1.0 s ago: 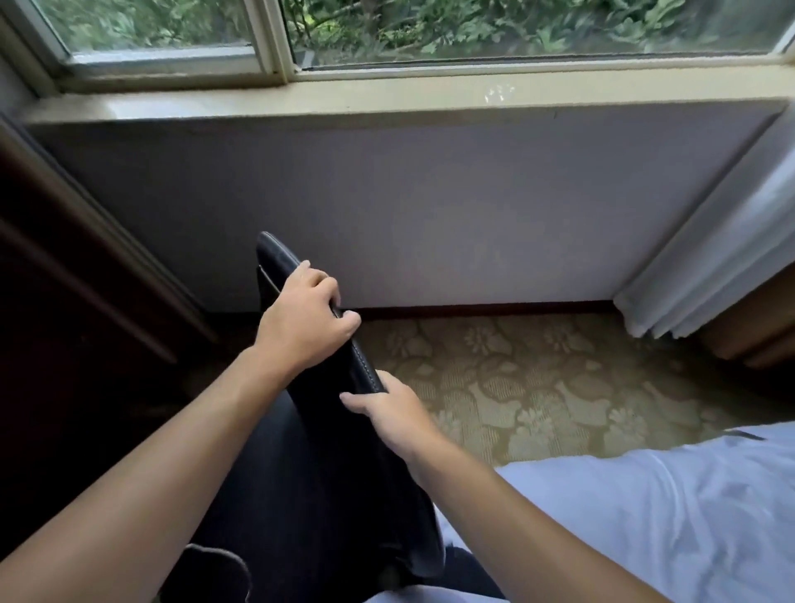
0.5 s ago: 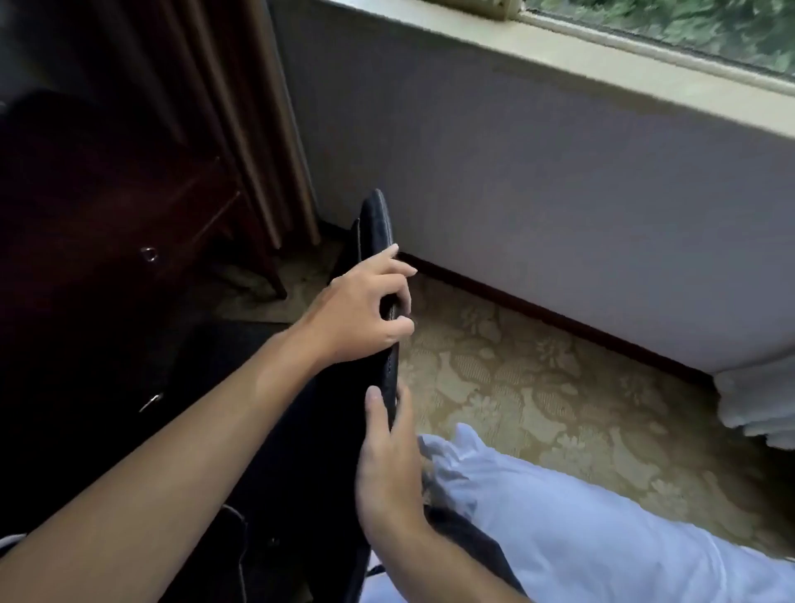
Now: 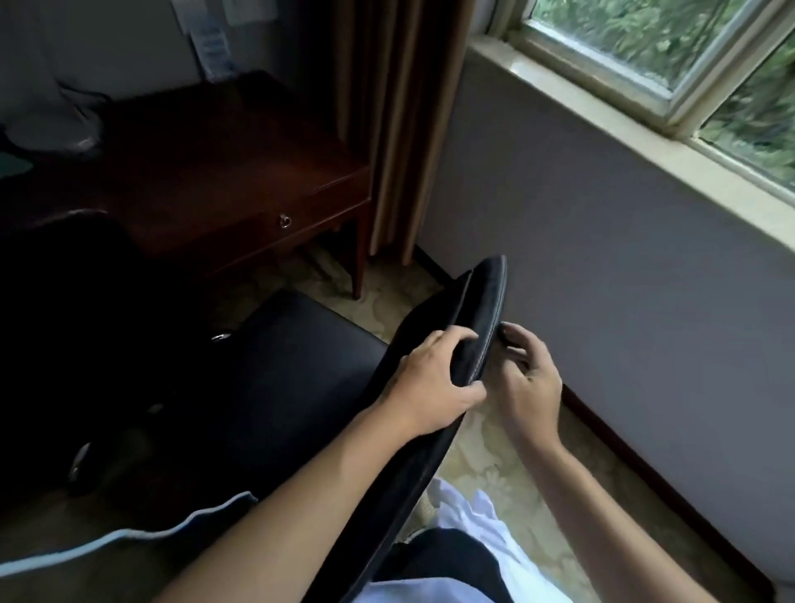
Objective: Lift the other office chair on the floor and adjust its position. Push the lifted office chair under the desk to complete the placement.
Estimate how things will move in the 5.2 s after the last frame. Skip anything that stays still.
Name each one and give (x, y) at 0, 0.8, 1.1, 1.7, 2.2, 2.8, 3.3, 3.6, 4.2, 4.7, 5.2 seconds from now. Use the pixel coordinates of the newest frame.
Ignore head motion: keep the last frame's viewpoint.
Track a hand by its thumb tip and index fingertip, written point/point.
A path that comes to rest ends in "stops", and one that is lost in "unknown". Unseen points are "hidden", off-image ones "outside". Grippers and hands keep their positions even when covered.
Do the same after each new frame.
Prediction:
black office chair: (379, 429) (457, 414) (512, 402) (549, 404) (537, 401) (535, 378) (491, 362) (482, 352) (501, 340) (523, 342) (481, 301)
left hand: (485, 384)/(480, 336) (509, 366)/(471, 356) (535, 408)/(495, 392) (573, 435)/(508, 408) (545, 438)/(495, 432) (532, 420)/(501, 417) (497, 377)/(459, 381) (498, 354)/(457, 358) (465, 366)/(409, 359) (526, 365)/(472, 375) (476, 320)/(427, 329)
right hand: (502, 368)/(498, 327) (491, 298)/(499, 313) (527, 339)/(523, 347) (570, 361)/(567, 368) (564, 380)/(581, 380) (578, 359)/(584, 360) (533, 360)/(533, 331) (522, 334)/(513, 311) (539, 314)/(518, 301) (564, 285)/(544, 276) (521, 249)/(509, 245)

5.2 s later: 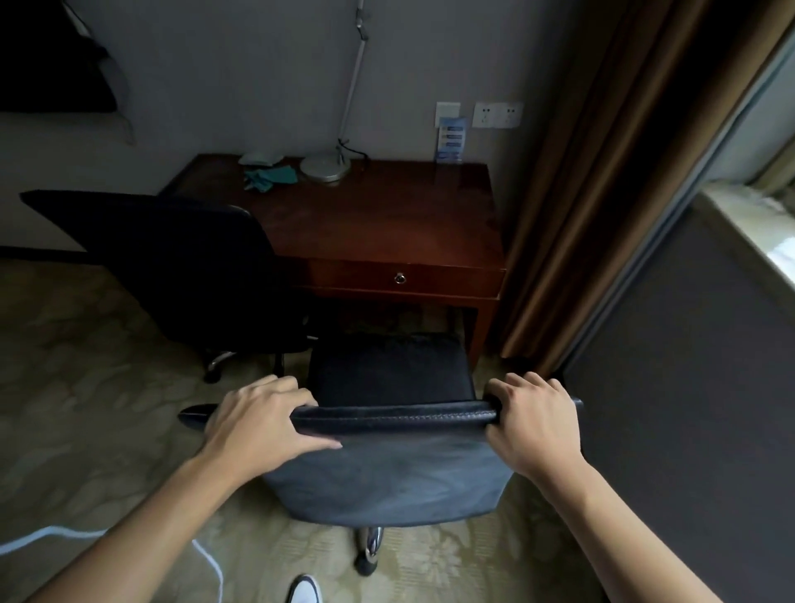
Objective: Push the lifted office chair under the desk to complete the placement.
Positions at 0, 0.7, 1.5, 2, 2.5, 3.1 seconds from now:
black office chair: (388, 438) (397, 427) (402, 370) (378, 336) (396, 263) (399, 245)
left hand: (343, 445)/(313, 417) (343, 433)/(314, 409) (360, 353)/(325, 340) (324, 314)/(298, 299) (374, 235)/(350, 220) (374, 218)/(350, 206)
right hand: (496, 425)/(494, 411) (488, 423)/(485, 408) (496, 346)/(492, 338) (435, 321)/(435, 317) (469, 230)/(462, 225) (464, 213)/(460, 210)

